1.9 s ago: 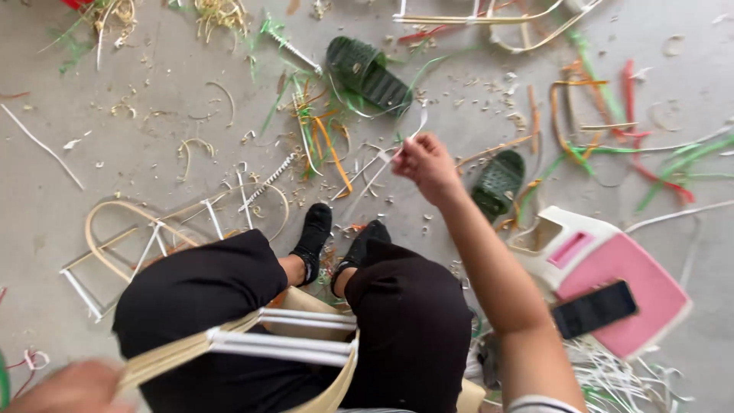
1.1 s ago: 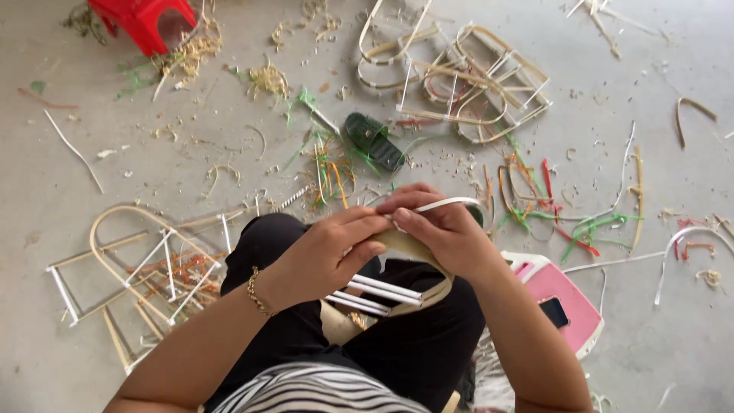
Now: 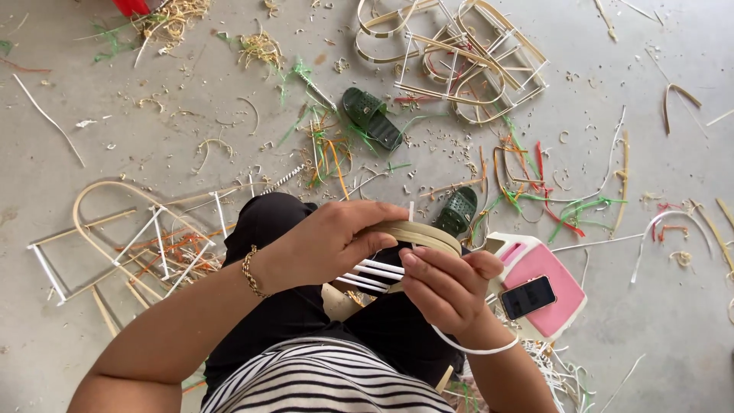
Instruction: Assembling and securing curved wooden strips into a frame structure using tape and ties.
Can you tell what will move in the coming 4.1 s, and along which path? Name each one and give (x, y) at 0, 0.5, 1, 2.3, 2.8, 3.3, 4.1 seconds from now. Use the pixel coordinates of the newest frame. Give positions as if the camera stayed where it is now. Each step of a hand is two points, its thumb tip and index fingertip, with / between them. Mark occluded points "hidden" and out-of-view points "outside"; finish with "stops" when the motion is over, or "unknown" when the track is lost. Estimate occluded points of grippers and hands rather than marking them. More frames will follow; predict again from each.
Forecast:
curved wooden frame with white crossbars: (390, 255) (407, 266) (410, 272) (408, 263) (418, 274) (416, 268) (400, 266)
white plastic binding strip: (453, 342) (466, 190) (412, 182) (387, 350) (405, 203) (403, 212) (389, 276)
left hand: (391, 242)/(404, 214) (389, 253)/(414, 231) (384, 274)/(401, 250) (400, 265)/(407, 248) (399, 290)/(414, 262) (396, 271)/(408, 247) (402, 266)/(390, 270)
right hand: (404, 275)/(411, 279) (441, 198)/(444, 198) (396, 208)/(418, 207) (393, 327)/(407, 307) (428, 208)/(434, 225) (423, 188)/(426, 204) (415, 267)/(423, 277)

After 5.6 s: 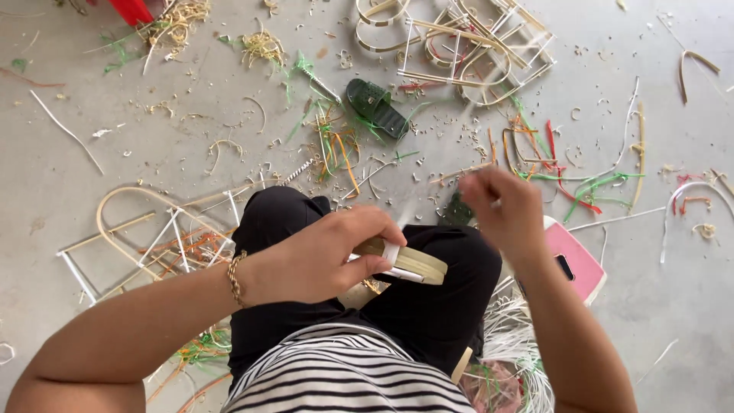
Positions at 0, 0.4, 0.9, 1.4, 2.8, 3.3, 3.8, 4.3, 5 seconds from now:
white plastic binding strip: (407, 216) (390, 263) (397, 233) (392, 262) (387, 258) (414, 232) (400, 257) (399, 315) (426, 230)
left hand: (385, 269)/(399, 246) (388, 266)/(396, 248) (395, 290)/(405, 255) (387, 271)/(398, 246) (387, 274)/(395, 252) (382, 285)/(380, 244) (378, 270)/(393, 242) (382, 269)/(402, 250) (400, 274)/(417, 245)
right hand: (462, 187)/(466, 194) (399, 292)/(380, 294) (420, 217)/(418, 221) (446, 243)/(446, 240) (397, 290)/(385, 296) (369, 199)/(377, 211) (385, 218)/(386, 208) (382, 314)/(393, 299) (418, 236)/(411, 248)

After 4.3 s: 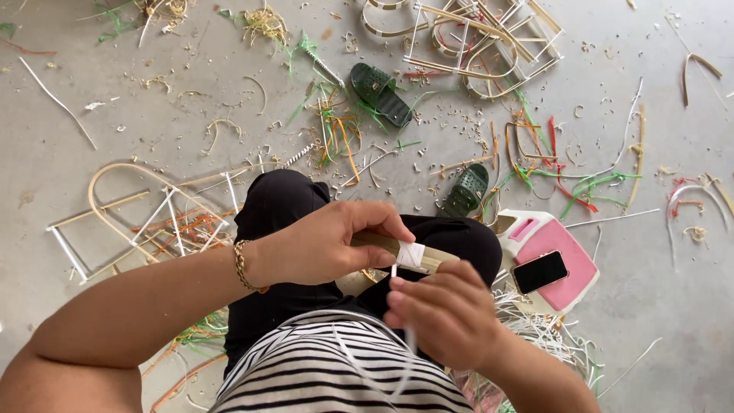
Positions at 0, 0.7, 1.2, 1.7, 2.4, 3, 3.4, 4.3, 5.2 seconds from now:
curved wooden frame with white crossbars: (407, 255) (410, 261) (405, 254) (418, 273) (412, 256) (402, 255) (404, 253) (408, 255) (416, 257)
white plastic binding strip: (404, 310) (428, 228) (396, 287) (470, 219) (486, 261) (469, 244) (493, 223) (448, 224) (443, 226)
left hand: (387, 263)/(408, 246) (406, 269)/(423, 241) (398, 262)/(407, 242) (414, 283)/(421, 252) (426, 279)/(415, 234) (429, 280)/(415, 234) (433, 276)/(414, 233) (435, 268)/(418, 228) (431, 267)/(423, 227)
right hand: (386, 309)/(398, 294) (421, 234)/(413, 245) (404, 286)/(401, 278) (525, 176)/(525, 174) (445, 244)/(436, 235) (429, 245)/(437, 230) (430, 243)/(437, 233) (432, 230)/(437, 217) (435, 232)/(437, 222)

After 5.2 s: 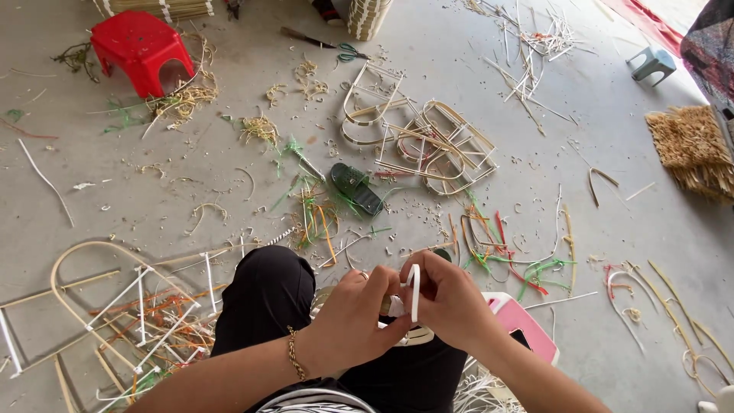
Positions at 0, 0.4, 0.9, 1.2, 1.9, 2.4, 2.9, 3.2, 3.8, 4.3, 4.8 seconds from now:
curved wooden frame with white crossbars: (392, 315) (391, 311) (386, 313) (385, 312) (376, 314) (384, 317) (394, 323) (393, 318) (357, 319) (357, 319) (363, 309)
white plastic binding strip: (414, 287) (450, 269) (452, 274) (464, 293) (436, 296) (427, 280) (388, 265) (393, 256) (371, 249) (363, 327) (451, 264)
left hand: (407, 323)/(398, 286) (413, 323)/(394, 287) (411, 326)/(390, 290) (409, 326)/(388, 289) (401, 330)/(380, 290) (398, 330)/(379, 289) (391, 318)/(383, 283) (396, 309)/(387, 277) (375, 290)/(363, 268) (364, 278)/(357, 264) (379, 282)/(382, 263)
right hand: (407, 292)/(408, 283) (404, 292)/(407, 284) (401, 294)/(402, 287) (400, 298)/(405, 292) (393, 311)/(400, 301) (391, 310)/(394, 299) (392, 293)/(388, 285) (401, 300)/(399, 281) (385, 324)/(390, 317) (401, 329)/(404, 315) (388, 306)/(383, 305)

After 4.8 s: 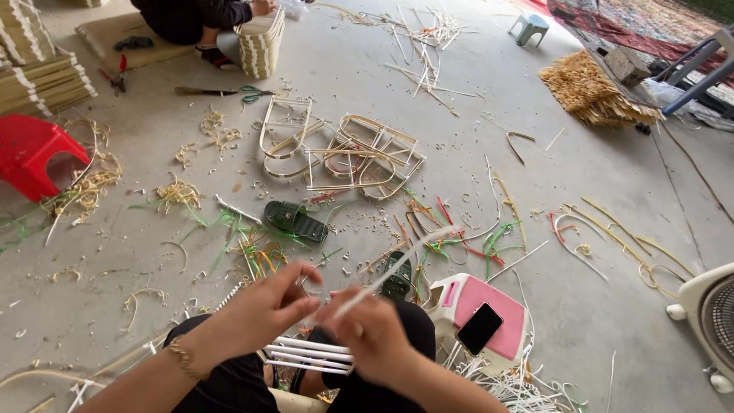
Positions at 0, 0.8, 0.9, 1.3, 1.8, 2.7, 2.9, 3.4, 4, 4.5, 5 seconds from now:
curved wooden frame with white crossbars: (310, 346) (354, 300) (353, 307) (333, 325) (283, 262) (441, 231) (352, 203) (345, 248) (370, 236) (374, 239) (366, 237)
white plastic binding strip: (384, 275) (441, 302) (438, 315) (345, 301) (335, 188) (336, 314) (331, 310) (355, 275) (317, 293) (321, 301) (316, 299)
left hand: (319, 313)/(321, 292) (351, 314)/(355, 281) (349, 318)/(356, 285) (340, 316)/(349, 282) (239, 188)/(241, 179) (330, 321)/(336, 322) (320, 310)/(324, 307) (302, 306)/(312, 306) (310, 322)/(317, 318) stops
right hand: (330, 337)/(325, 338) (411, 300)/(398, 278) (395, 311)/(385, 284) (385, 346)/(375, 339) (445, 255)/(437, 232) (315, 331)/(328, 315) (345, 321)/(352, 314) (365, 278)/(357, 282) (321, 318)/(324, 311) (319, 321)/(321, 315) (316, 322)/(316, 315)

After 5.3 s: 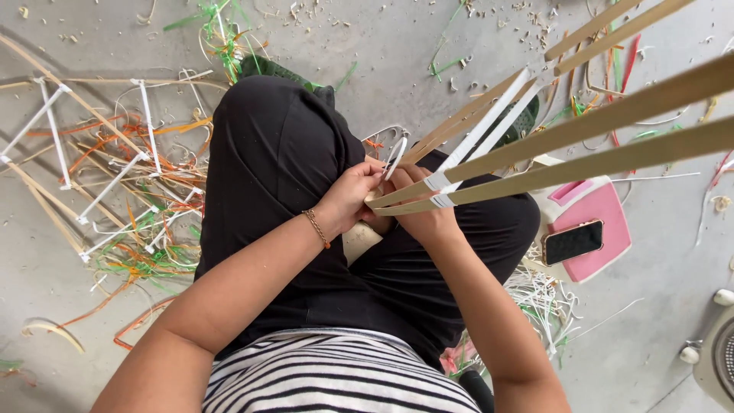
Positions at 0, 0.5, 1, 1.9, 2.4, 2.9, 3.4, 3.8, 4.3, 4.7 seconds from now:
curved wooden frame with white crossbars: (533, 126) (532, 126) (530, 125) (532, 135) (516, 107) (538, 123) (527, 122) (499, 125) (501, 116) (539, 155)
white plastic binding strip: (397, 154) (402, 150) (403, 149) (400, 148) (396, 155) (397, 158) (393, 161) (394, 159) (386, 166) (385, 174)
right hand: (387, 184)/(394, 178) (392, 184)/(400, 179) (392, 185)/(399, 183) (391, 178)/(400, 177) (387, 186)/(387, 169) (394, 184)/(392, 175) (405, 188)/(407, 173) (414, 183)/(418, 173) (424, 176)/(422, 171) (432, 163)/(426, 152)

